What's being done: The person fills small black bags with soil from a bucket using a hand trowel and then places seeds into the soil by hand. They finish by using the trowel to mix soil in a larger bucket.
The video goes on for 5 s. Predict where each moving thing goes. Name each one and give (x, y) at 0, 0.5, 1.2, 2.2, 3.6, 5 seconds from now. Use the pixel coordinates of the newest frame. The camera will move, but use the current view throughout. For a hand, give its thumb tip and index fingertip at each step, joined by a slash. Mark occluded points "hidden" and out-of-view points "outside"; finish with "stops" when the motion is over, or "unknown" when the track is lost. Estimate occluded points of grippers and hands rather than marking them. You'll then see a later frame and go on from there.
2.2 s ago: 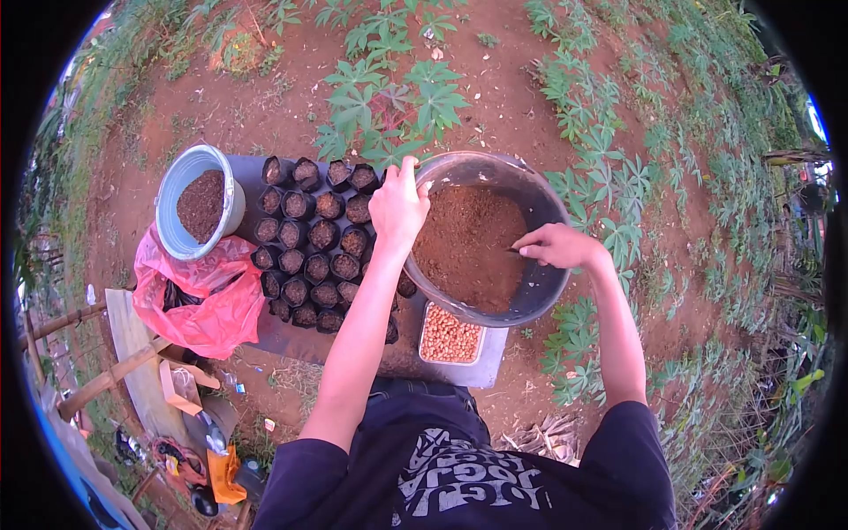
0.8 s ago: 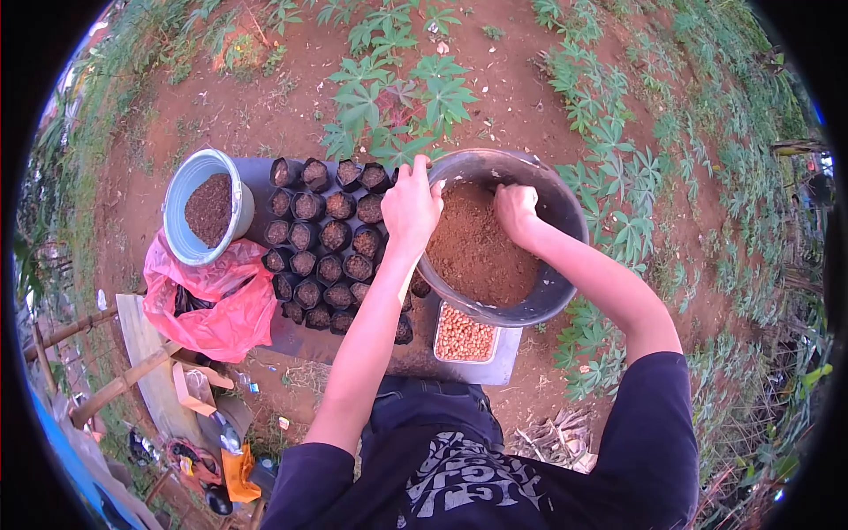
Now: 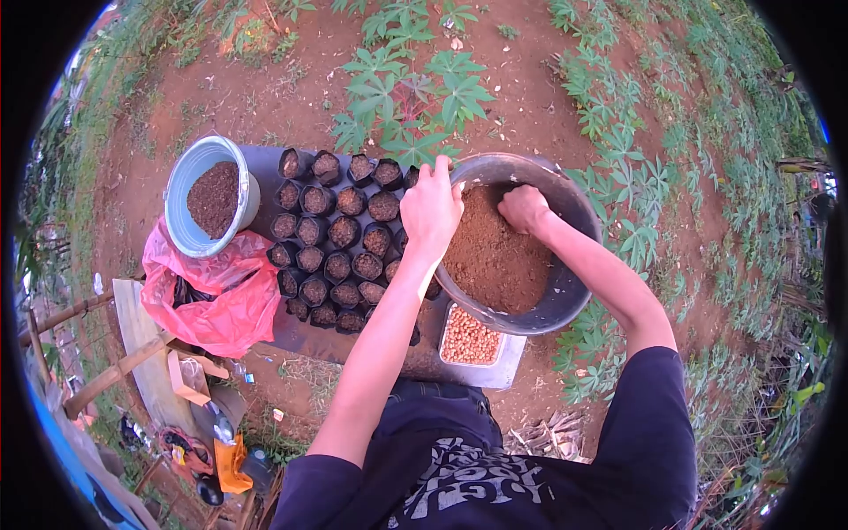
right hand: (515, 217)/(515, 214) (518, 228)/(514, 217) (508, 220)/(506, 217) (524, 253)/(523, 241) (518, 211)/(522, 217) (493, 229)/(501, 233)

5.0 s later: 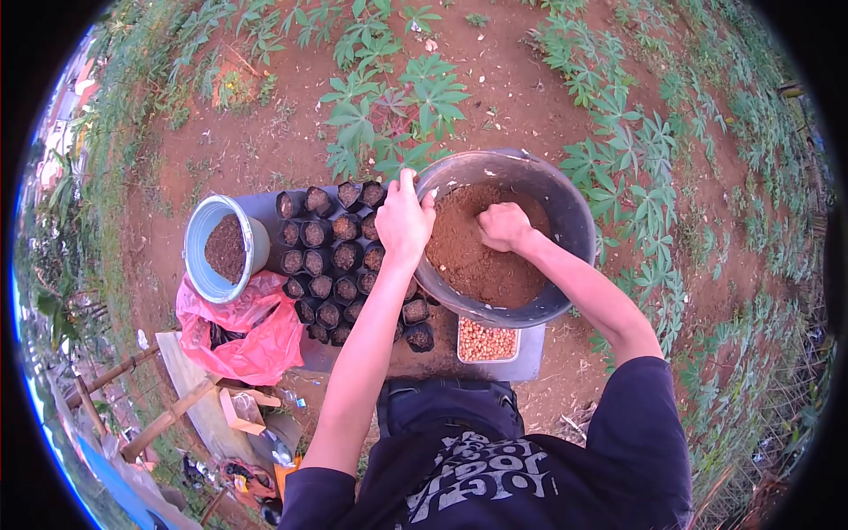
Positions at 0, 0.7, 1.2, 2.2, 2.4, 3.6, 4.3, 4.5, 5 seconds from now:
small hand trowel: (477, 233) (499, 269) hidden hidden hidden (473, 268) hidden hidden hidden
right hand: (481, 227)/(491, 229) (523, 262)/(537, 269) (543, 217)/(559, 222) (489, 200)/(500, 209) (485, 202)/(495, 209) (492, 252)/(511, 256) (535, 209)/(551, 212) (512, 201)/(515, 206) (494, 198)/(504, 208)

